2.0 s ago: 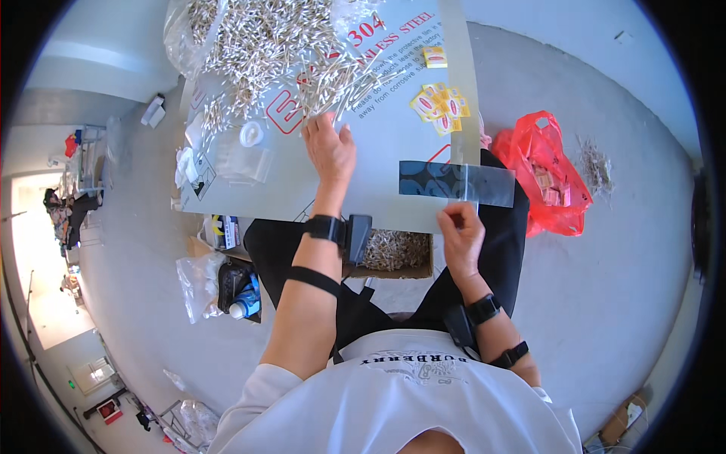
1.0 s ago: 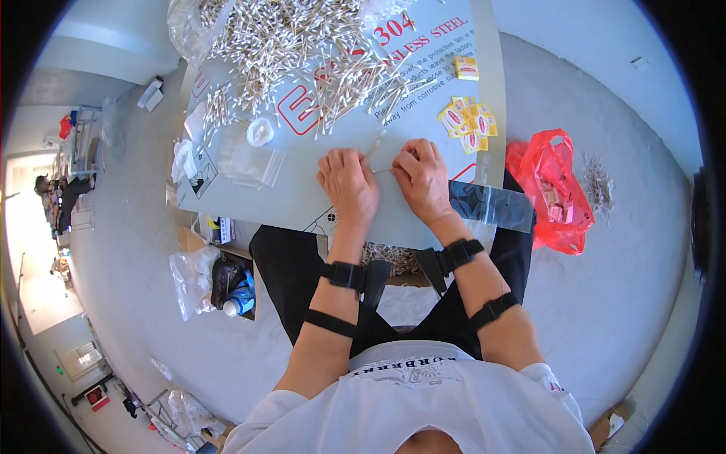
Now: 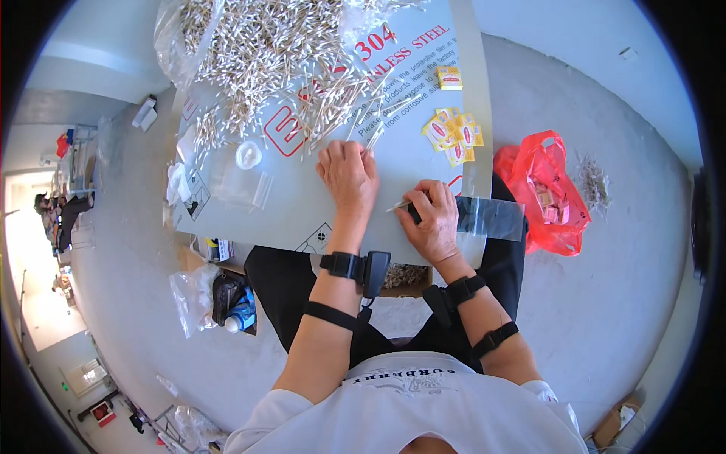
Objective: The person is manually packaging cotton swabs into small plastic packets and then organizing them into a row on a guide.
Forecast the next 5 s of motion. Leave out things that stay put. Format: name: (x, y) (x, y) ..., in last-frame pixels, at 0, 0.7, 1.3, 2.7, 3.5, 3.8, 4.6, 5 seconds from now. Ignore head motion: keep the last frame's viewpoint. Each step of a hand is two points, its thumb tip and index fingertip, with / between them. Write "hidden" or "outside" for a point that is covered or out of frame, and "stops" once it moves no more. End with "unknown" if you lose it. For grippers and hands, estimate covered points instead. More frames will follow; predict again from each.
bunch of cotton swabs: (399, 207) (392, 188) (394, 188) hidden hidden hidden (399, 178) (418, 188)
left hand: (368, 156)/(362, 153) (393, 117)/(388, 109) (374, 116)/(361, 112) (374, 130)/(364, 130) (364, 112)/(368, 112) (379, 120)/(384, 119) (381, 133)/(382, 131) (405, 181)/(403, 172)
right hand: (405, 214)/(411, 198) (399, 215)/(405, 184) (397, 213)/(408, 178) unknown

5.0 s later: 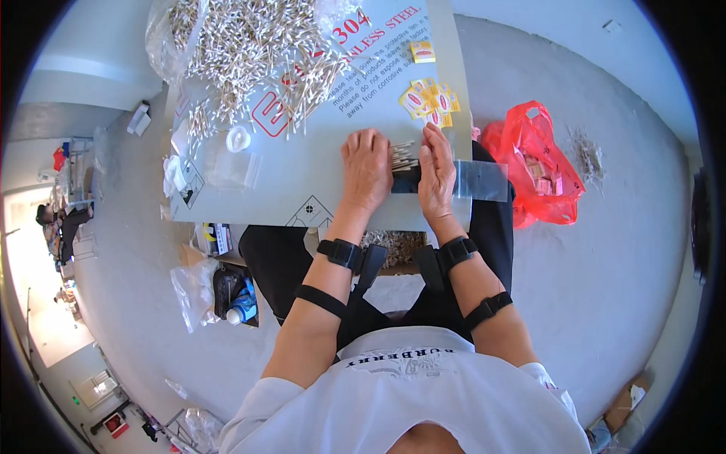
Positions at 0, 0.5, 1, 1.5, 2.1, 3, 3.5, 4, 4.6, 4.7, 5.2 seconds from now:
bunch of cotton swabs: (400, 157) (404, 154) (391, 155) (391, 156) (405, 169) (404, 175) (405, 175) (405, 175) (411, 175) (412, 175) (408, 169)
left hand: (388, 152)/(385, 143) (420, 165)/(387, 125) (360, 152)/(366, 142) (367, 137)/(371, 133) (420, 193)/(393, 145) (381, 163)/(371, 137) (391, 188)/(392, 177) (390, 191)/(391, 185) (413, 201)/(405, 159) (422, 213)/(407, 164) (417, 180)/(395, 140)
right hand: (422, 148)/(424, 131) (434, 149)/(427, 134) (428, 144)/(428, 132) (431, 140)/(426, 128) (439, 164)/(427, 147) (441, 153)/(431, 138) (443, 154)/(436, 140) (439, 161)/(435, 150) (447, 162)/(436, 150) (449, 164)/(436, 150) (448, 159)/(435, 144)

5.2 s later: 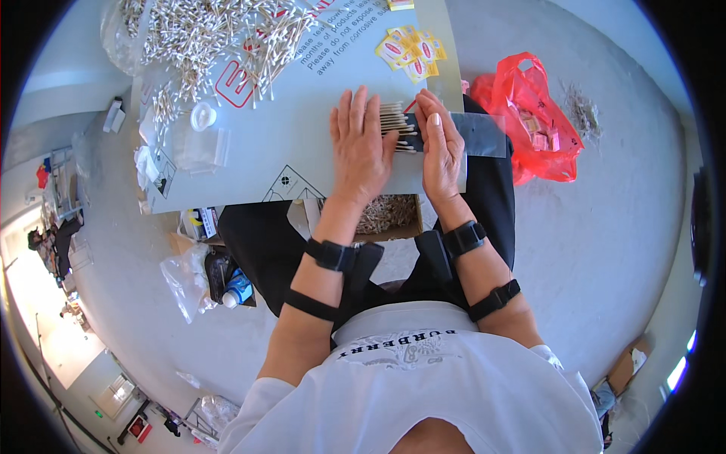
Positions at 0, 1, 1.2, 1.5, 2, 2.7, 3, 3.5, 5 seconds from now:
bunch of cotton swabs: (391, 126) (398, 132) (399, 131) (399, 131) (386, 132) (406, 131) (409, 131) (413, 129) hidden
left hand: (403, 137)/(374, 95) (413, 153)/(390, 103) (411, 150)/(391, 103) (408, 151)/(392, 105) (378, 121)/(352, 86) (417, 156)/(401, 107) unknown
right hand: (436, 112)/(420, 97) (434, 112)/(416, 97) (432, 109)/(414, 93) (429, 112)/(414, 96) (428, 109)/(415, 93) (432, 139)/(428, 106) (427, 149)/(419, 122) (444, 137)/(450, 139) (447, 133)/(449, 137)

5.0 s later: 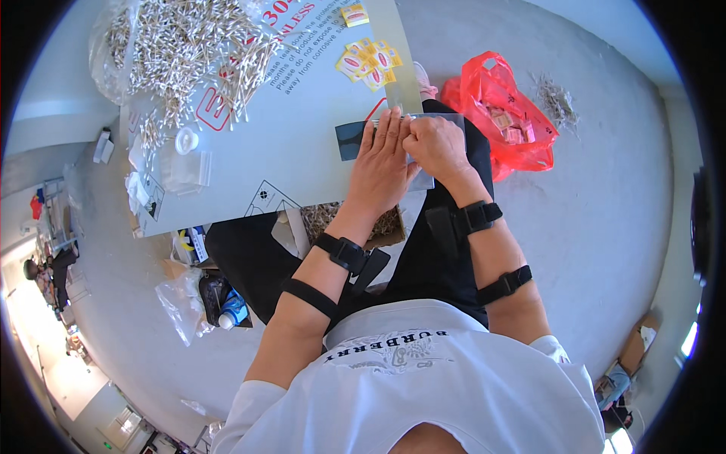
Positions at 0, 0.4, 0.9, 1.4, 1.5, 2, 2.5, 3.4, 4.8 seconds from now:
yellow paper label: hidden hidden hidden hidden hidden hidden (348, 68) (339, 64) (409, 133)
left hand: (418, 161)/(406, 117) (379, 128)/(354, 99) (389, 118)/(367, 90) (427, 173)/(406, 124) (428, 174)/(407, 123) (406, 154)/(368, 112) (412, 157)/(373, 112) (336, 68)/(323, 68) (401, 135)/(384, 109)
right hand: (412, 136)/(415, 140) (456, 129)/(461, 128) (427, 127)/(427, 133) (429, 135)/(431, 138) (431, 133)/(431, 138) (434, 120)/(427, 132) (429, 122)/(420, 128) (433, 125)/(422, 132) (435, 121)/(425, 127)

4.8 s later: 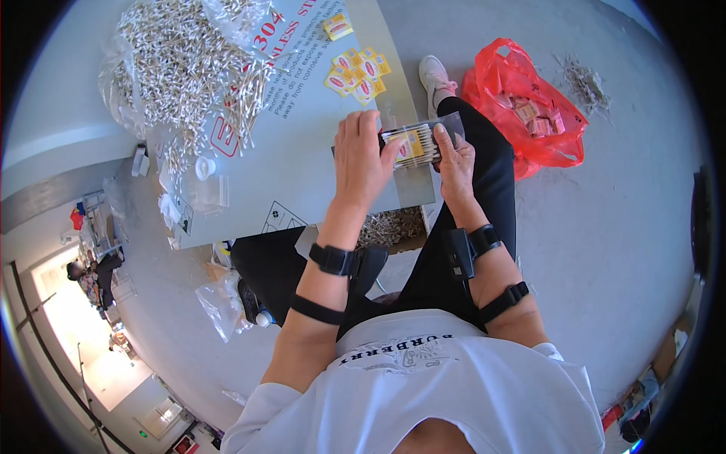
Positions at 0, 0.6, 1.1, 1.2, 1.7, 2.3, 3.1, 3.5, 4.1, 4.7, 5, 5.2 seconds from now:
small bunch of cotton swabs: hidden hidden hidden hidden hidden hidden hidden hidden hidden hidden (280, 132) (298, 145)
left hand: (402, 147)/(381, 121) (420, 176)/(376, 134) (421, 174)/(376, 133) (416, 176)/(370, 137) (423, 176)/(378, 134) (427, 173)/(386, 131) (419, 169)/(377, 128) (422, 176)/(390, 131) (327, 164)/(304, 142) (266, 133)/(254, 134) (277, 148)/(271, 150) (295, 161)/(286, 163)
right hand: (438, 127)/(428, 135) (437, 132)/(428, 136) (445, 129)/(433, 141) (445, 130)/(433, 143) (442, 131)/(432, 147) (449, 131)/(438, 151) (440, 128)/(432, 138) (441, 130)/(436, 146) (394, 182)/(393, 177) (336, 187)/(338, 185) (337, 185)/(338, 182) (336, 181)/(337, 175)

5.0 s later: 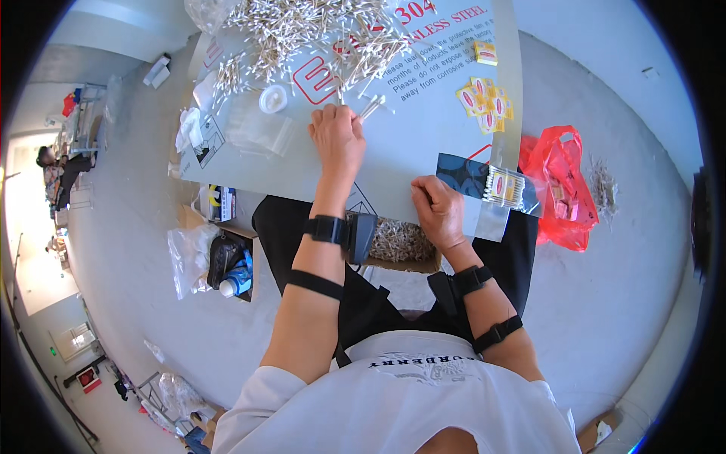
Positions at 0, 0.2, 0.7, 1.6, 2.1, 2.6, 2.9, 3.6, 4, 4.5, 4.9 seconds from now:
small bunch of cotton swabs: (371, 108) (388, 131) (413, 149) (406, 158) stops
small bunch of cotton swabs: hidden hidden hidden hidden hidden hidden hidden (392, 93) (391, 101) stops
left hand: (358, 121)/(352, 120) (375, 144)/(369, 142) (395, 157)/(396, 152) (369, 132)/(358, 121) (347, 139)/(342, 139) (360, 98)/(353, 84) (375, 82)/(355, 59) (391, 100)/(384, 94) (378, 111)/(376, 95) (376, 125)/(378, 110) (370, 114)/(373, 111)
right hand: (416, 188)/(418, 187) (416, 185)/(421, 180) (424, 152)/(418, 141) (421, 170)/(423, 151) (420, 172)/(423, 154) (441, 170)/(435, 149) (439, 171)/(434, 151) stops

